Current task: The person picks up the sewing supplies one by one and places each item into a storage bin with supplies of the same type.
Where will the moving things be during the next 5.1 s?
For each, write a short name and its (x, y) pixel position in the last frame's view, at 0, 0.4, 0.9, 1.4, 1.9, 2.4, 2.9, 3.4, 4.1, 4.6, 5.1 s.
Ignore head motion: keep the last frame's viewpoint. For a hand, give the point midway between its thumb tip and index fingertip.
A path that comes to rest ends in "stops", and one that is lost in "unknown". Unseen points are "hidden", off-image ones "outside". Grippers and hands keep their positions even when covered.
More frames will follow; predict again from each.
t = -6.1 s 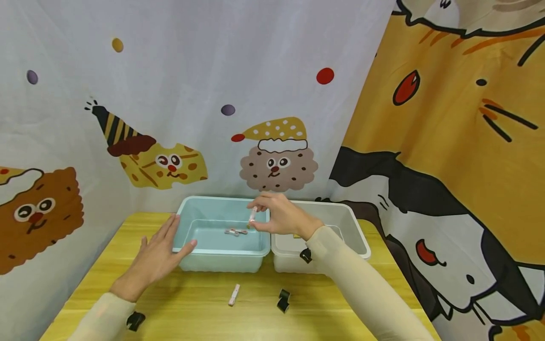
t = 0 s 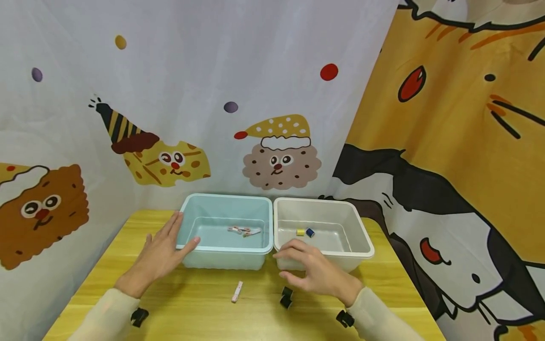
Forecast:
black thread spool: (285, 301) (285, 301) (285, 301) (285, 301) (285, 299) (286, 300) (285, 300) (282, 297) (283, 292) (284, 286) (290, 276)
right hand: (278, 268) (281, 281) (286, 295) (285, 303) (284, 305) (283, 307) (282, 307) (280, 303) (281, 297) (283, 291) (288, 281)

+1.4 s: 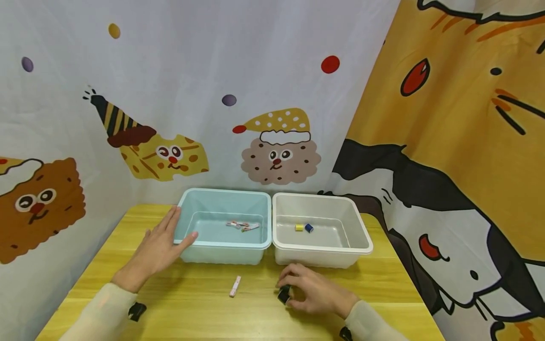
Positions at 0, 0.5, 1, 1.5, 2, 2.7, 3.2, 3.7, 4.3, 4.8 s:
black thread spool: (284, 296) (283, 295) (284, 296) (283, 296) (280, 293) (281, 289) (283, 283) (288, 273) (293, 263) (296, 251)
right hand: (283, 298) (282, 300) (281, 302) (280, 302) (278, 299) (279, 292) (281, 287) (286, 277) (290, 266) (294, 254)

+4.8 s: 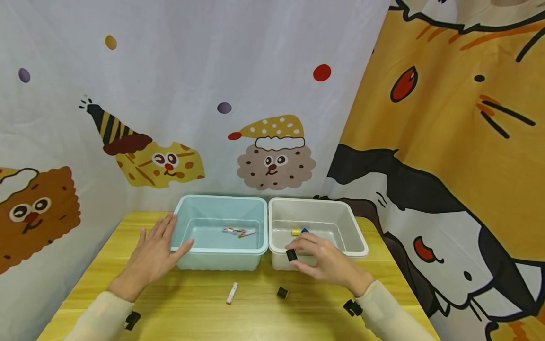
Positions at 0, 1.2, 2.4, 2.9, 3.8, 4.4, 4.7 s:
black thread spool: (291, 255) (300, 224) (294, 208) (288, 208) (283, 213) (282, 217) (282, 218)
right hand: (290, 258) (298, 228) (292, 211) (286, 211) (283, 218) (283, 223) (282, 223)

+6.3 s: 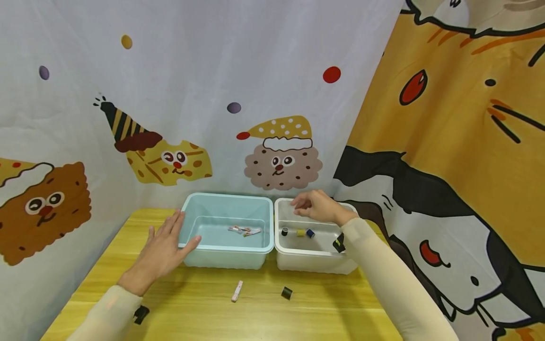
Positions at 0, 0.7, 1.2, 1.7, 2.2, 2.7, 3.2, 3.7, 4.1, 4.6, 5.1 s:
right hand: (294, 211) (293, 218) (293, 225) (292, 235) (289, 245) (288, 256) (286, 271) (283, 283) (283, 291) stops

